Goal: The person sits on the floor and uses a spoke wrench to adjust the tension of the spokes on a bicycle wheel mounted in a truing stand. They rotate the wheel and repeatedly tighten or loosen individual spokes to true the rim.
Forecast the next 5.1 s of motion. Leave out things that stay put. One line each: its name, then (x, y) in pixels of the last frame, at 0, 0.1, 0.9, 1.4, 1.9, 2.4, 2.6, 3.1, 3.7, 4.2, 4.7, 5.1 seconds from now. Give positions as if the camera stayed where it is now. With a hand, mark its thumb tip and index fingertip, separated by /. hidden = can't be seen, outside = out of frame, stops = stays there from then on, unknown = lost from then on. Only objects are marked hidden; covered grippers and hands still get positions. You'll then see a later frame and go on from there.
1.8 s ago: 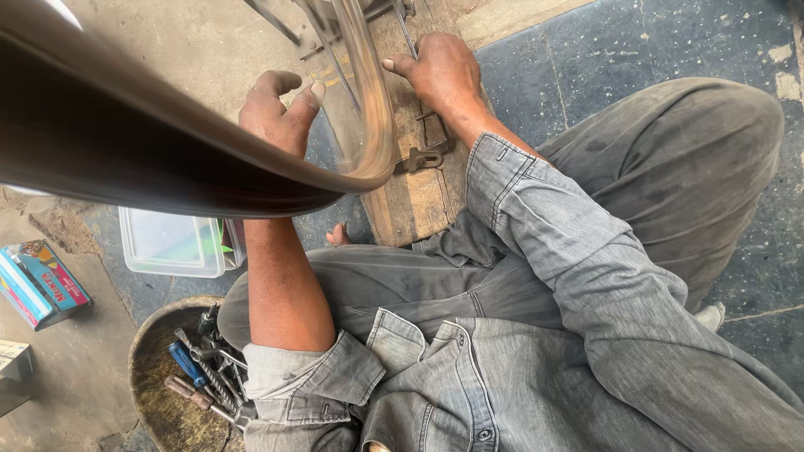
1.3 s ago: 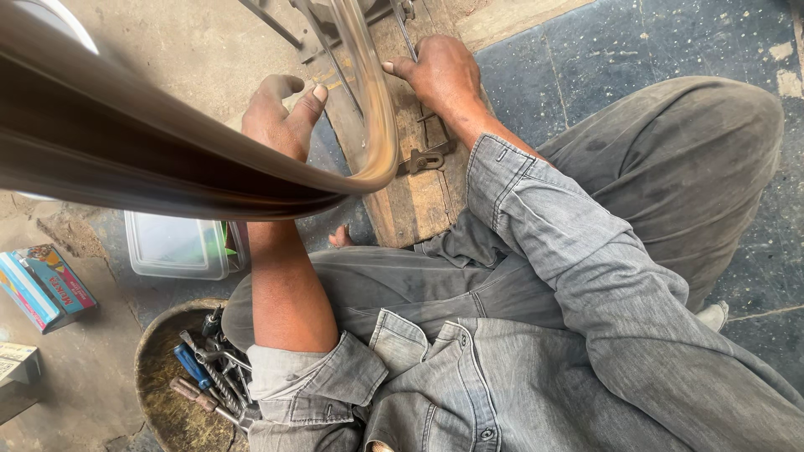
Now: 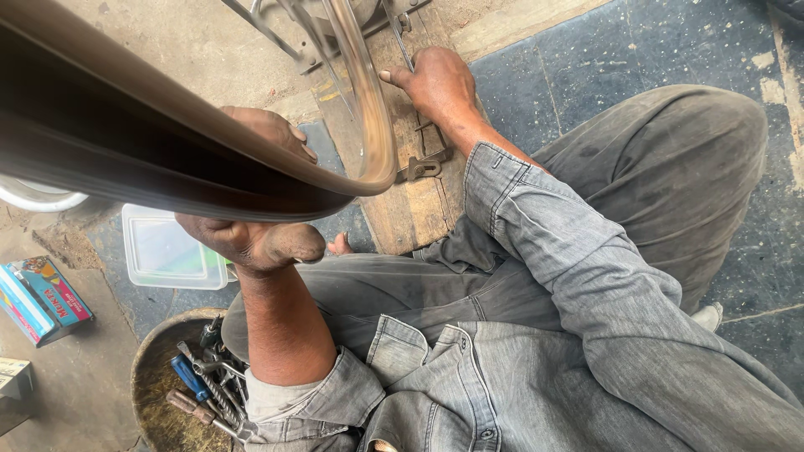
spoked bicycle wheel: (226, 161) (225, 161) (220, 168) (228, 169) (225, 154) (228, 143) (224, 141) (222, 141) (227, 144) (233, 168) (231, 158) (230, 152)
left hand: (325, 249)/(288, 170) (322, 249)/(282, 165) (317, 280)/(246, 194) (335, 235)/(280, 182) (340, 231)/(284, 187) (342, 235)/(293, 181) (339, 231)/(292, 183) (335, 224)/(290, 181) (373, 177)/(348, 124) (376, 163)/(353, 132) (376, 158)/(357, 139) (382, 164)/(357, 146)

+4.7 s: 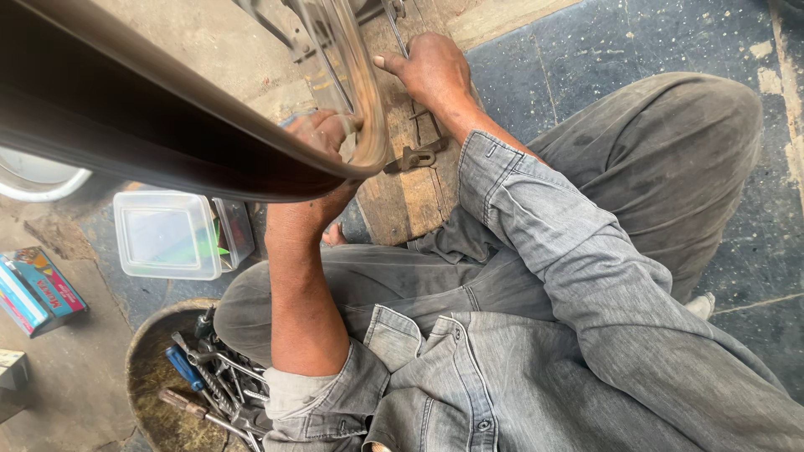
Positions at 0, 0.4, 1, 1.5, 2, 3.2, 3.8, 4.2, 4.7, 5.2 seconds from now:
spoked bicycle wheel: (226, 141) (224, 134) (218, 122) (232, 128) (237, 129) (226, 140) (213, 108) (98, 60) (143, 50) (212, 69)
round metal spoke wrench: hidden hidden hidden hidden hidden hidden hidden (405, 36) (356, 14) (335, 70)
left hand: (375, 142)/(356, 123) (382, 149)/(356, 130) (381, 153)/(354, 128) (367, 209)/(339, 156) (340, 188)/(318, 169) (358, 194)/(338, 171) (318, 192)/(316, 170) (297, 112)/(278, 57) (303, 61)/(305, 55) (293, 60)/(294, 44)
right hand: (378, 60)/(413, 79) (377, 58)/(414, 78) (379, 59)/(416, 79) (383, 60)/(418, 77) (384, 62)/(420, 79) (382, 58)/(420, 78) (378, 58)/(417, 76) outside/(401, 19) (369, 0)/outside (328, 65)/(323, 56)

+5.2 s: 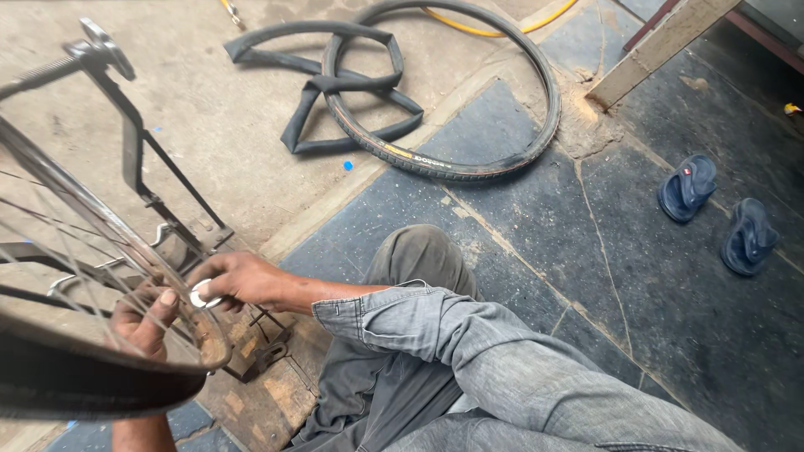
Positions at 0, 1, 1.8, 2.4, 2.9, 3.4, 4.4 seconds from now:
spoked bicycle wheel: (88, 320) (118, 323) (247, 250) (321, 238) stops
round metal spoke wrench: (203, 294) hidden hidden (209, 304) (220, 309) (214, 306) (223, 320)
left hand: (167, 295)/(165, 287) (170, 290)/(167, 281) (187, 283)/(187, 278) (202, 263)/(198, 271) (212, 258)/(204, 268) (207, 257)/(203, 270) (215, 263)/(210, 261)
right hand: (198, 291)/(192, 288) (188, 334)/(188, 306) (240, 237)/(232, 225) (205, 291)/(195, 289) (202, 303)/(208, 287) (202, 313)/(212, 292) (208, 317)/(203, 301)

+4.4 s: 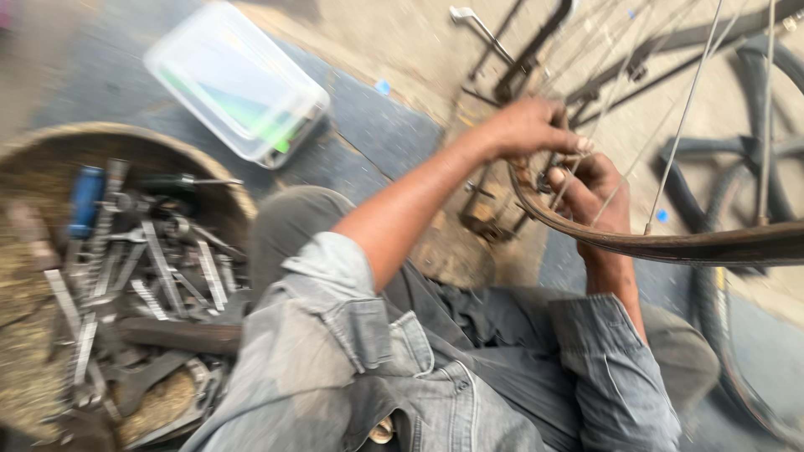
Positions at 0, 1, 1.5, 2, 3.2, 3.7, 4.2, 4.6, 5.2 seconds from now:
spoked bicycle wheel: (653, 239) (740, 65) (713, 62) (714, 90) (678, 215) (684, 215) (687, 213) (689, 210) (696, 211)
round metal spoke wrench: (549, 182) hidden hidden hidden (538, 155) (539, 144) stops
left hand: (575, 141)/(557, 130) (579, 140)/(549, 131) (586, 136)/(553, 136) (595, 122)/(568, 109) (598, 110)/(582, 95) (599, 107)/(584, 90) (599, 107)/(580, 88) (597, 105)/(582, 86) (559, 100)/(545, 96)
right hand: (556, 170)/(557, 155) (543, 163)/(550, 150) (564, 167)/(557, 144) (570, 147)/(561, 144) (544, 143)/(547, 136) (538, 146)/(547, 128) (527, 143)/(532, 133) (534, 142)/(535, 128) (548, 137)/(546, 126)

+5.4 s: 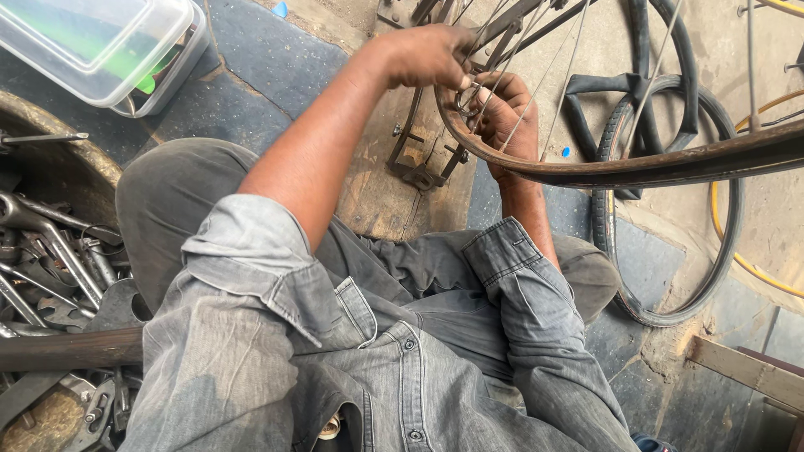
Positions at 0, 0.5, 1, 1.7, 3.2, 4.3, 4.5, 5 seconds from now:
spoked bicycle wheel: (609, 172) (615, 175) (622, 181) (600, 63) outside outside outside outside
round metal spoke wrench: (469, 98) (466, 106) (467, 113) hidden hidden hidden hidden (538, 189)
left hand: (462, 83)/(473, 47) (463, 95)/(461, 65) (463, 92)/(467, 73) (498, 60)/(502, 47) (471, 92)/(461, 51) (514, 78)/(518, 86) (505, 82)/(506, 87) (518, 83)/(511, 85)
right hand: (478, 90)/(481, 81) (475, 92)/(480, 84) (477, 105)/(472, 89) (477, 116)/(473, 104) (457, 96)/(452, 97) (583, 167)/(546, 99) (579, 159)/(547, 95) (536, 165)/(530, 164)

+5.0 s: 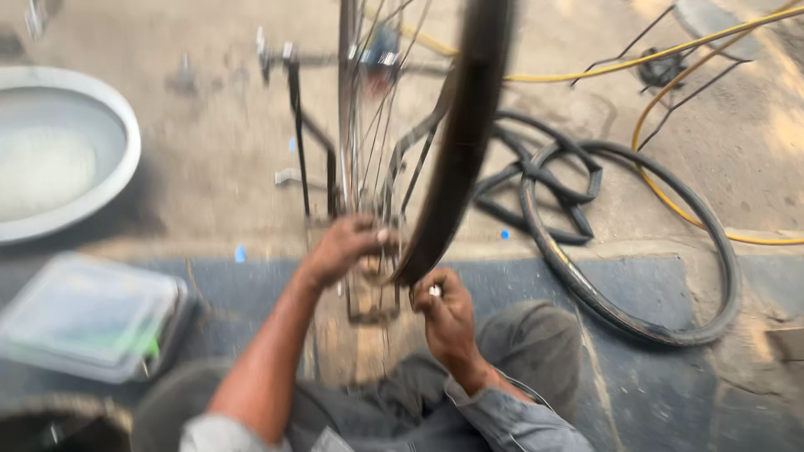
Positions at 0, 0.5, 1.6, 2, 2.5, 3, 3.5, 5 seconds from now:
spoked bicycle wheel: (446, 126) (495, 218) (506, 243) (502, 242) (509, 246) (507, 243) (507, 244) (514, 212)
round metal spoke wrench: (435, 291) (434, 273) (387, 235) stops
left hand: (388, 230)/(393, 229) (372, 196)/(362, 200) (392, 196)/(381, 188) (392, 198)/(381, 190) (391, 197)/(382, 189) (390, 197)/(381, 190) (392, 198)/(382, 195) (377, 182)/(374, 184)
right hand: (420, 277)/(422, 276) (433, 253)/(434, 244) (381, 236)/(383, 223) (378, 240)/(380, 225) (383, 232)/(385, 227) (381, 235)/(383, 227) (377, 238)/(385, 235) (388, 227)/(382, 223)

